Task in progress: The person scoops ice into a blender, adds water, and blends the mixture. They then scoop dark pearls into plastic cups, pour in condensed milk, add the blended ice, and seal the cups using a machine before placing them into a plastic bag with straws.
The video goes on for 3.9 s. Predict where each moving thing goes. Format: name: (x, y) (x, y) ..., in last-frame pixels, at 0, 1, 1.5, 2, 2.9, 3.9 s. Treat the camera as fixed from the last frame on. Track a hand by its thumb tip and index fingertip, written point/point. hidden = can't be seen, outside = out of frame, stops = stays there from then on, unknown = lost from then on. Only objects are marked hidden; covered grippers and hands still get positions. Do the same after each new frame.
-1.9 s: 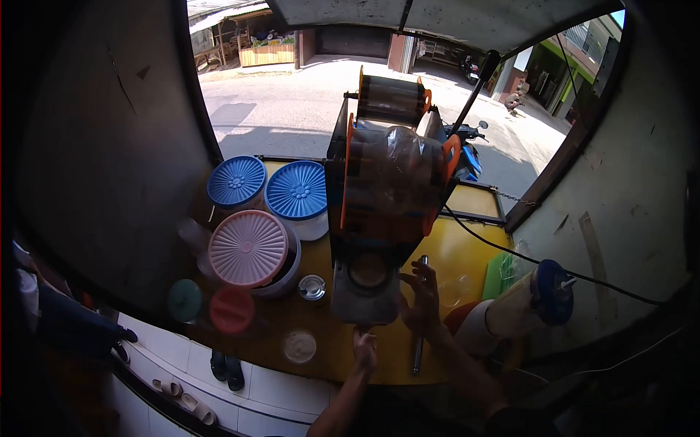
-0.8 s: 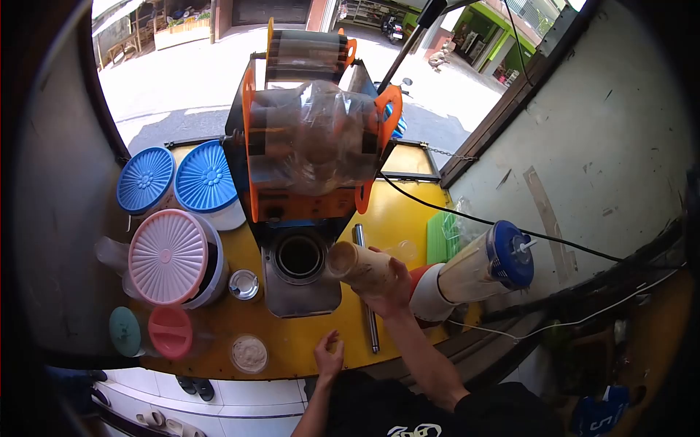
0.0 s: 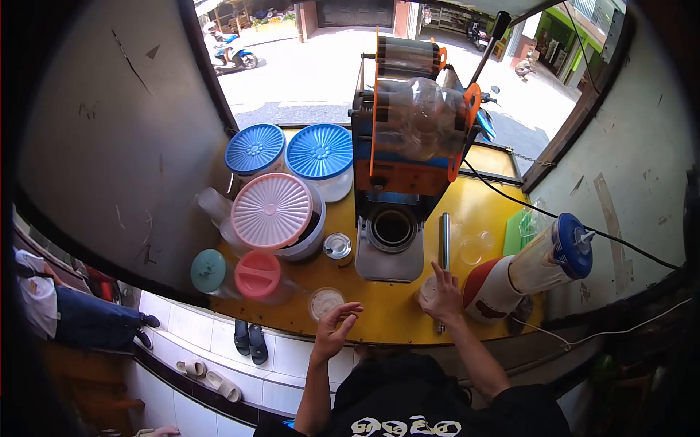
plastic cup of blended drink: (326, 304) (326, 304) (326, 304) (326, 304) (389, 223) (393, 201)
condensed milk can: (338, 249) (323, 253) (277, 201) stops
pale pink ribbed lid: (271, 211) (282, 209) (289, 214) stops
metal sliding tray of cup sealer: (389, 247) (389, 247) (389, 247) (389, 247) (389, 247) (391, 228)
left hand: (356, 318)/(359, 305) (248, 232)/(238, 224) (254, 237)/(249, 233) (265, 308)/(259, 301) (384, 292)/(385, 285) (383, 254)/(386, 253)
right hand: (421, 297)/(433, 264) (333, 262)/(312, 234) (279, 208)/(265, 169) (329, 317)/(301, 295) (383, 241)/(388, 206) (436, 45)/(434, 35)

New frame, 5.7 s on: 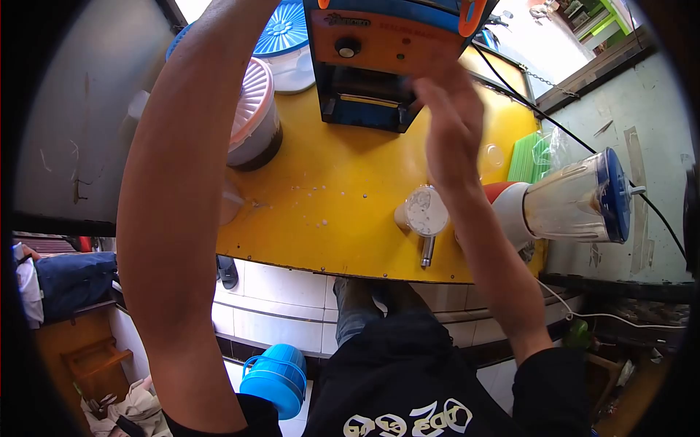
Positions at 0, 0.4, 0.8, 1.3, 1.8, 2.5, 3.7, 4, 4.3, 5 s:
plastic cup of blended drink: hidden hidden hidden hidden hidden hidden (367, 115) (358, 115) (382, 112) (417, 165)
metal sliding tray of cup sealer: (372, 85) (363, 84) (362, 94) hidden hidden hidden (358, 154) (358, 154) (358, 154) (356, 141)

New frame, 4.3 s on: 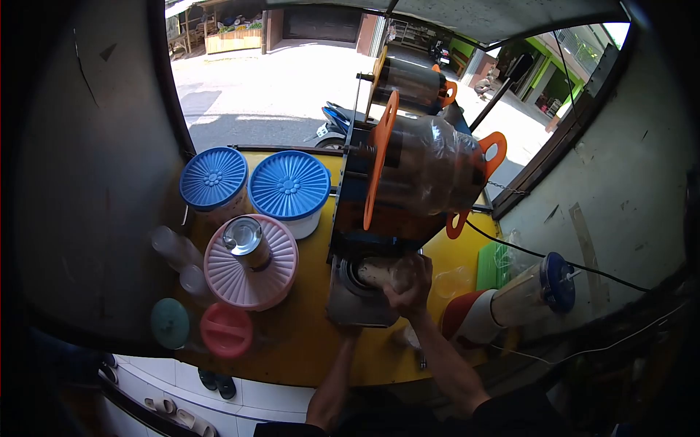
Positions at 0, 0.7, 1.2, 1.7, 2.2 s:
plastic cup of blended drink: (386, 273) (415, 308) (386, 341) (359, 325) (359, 325)
metal sliding tray of cup sealer: (361, 295) (370, 296) (381, 255) (398, 256) hidden
left hand: (353, 308)/(341, 296) (361, 344)/(358, 322) (355, 285)/(359, 266) (333, 343)/(327, 320) (340, 327)/(328, 317)
right hand: (388, 283)/(405, 255) (452, 319)/(439, 302) (380, 354)/(387, 322) (399, 377)/(394, 346) (550, 272)/(544, 267)

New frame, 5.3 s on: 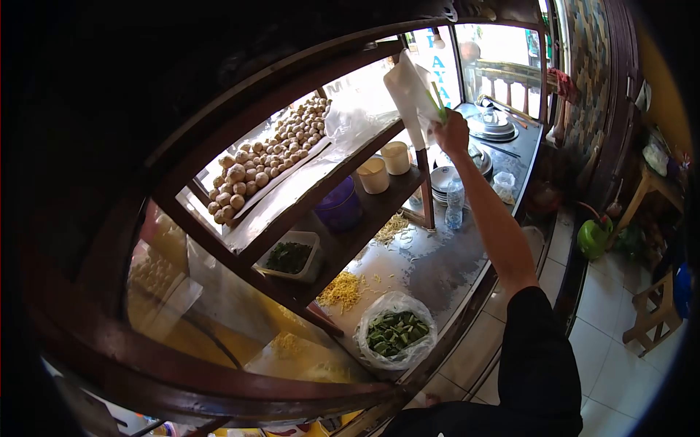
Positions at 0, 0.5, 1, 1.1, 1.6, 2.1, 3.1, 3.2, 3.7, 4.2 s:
green drinking straws: (440, 105) (464, 105) (445, 100) (447, 98) (442, 110) (482, 290) outside outside outside outside
clear plastic bag: (416, 96) (433, 90) (415, 99) (415, 103) (411, 104) (437, 297) outside outside outside outside
left hand: outside/(239, 434) (234, 436)/(234, 429) outside outside outside outside outside outside outside outside
right hand: (434, 117)/(438, 116) (455, 125)/(462, 125) (435, 122)/(434, 131) (435, 123)/(433, 130) (436, 132)/(434, 140) (468, 307)/(479, 300) outside outside outside outside

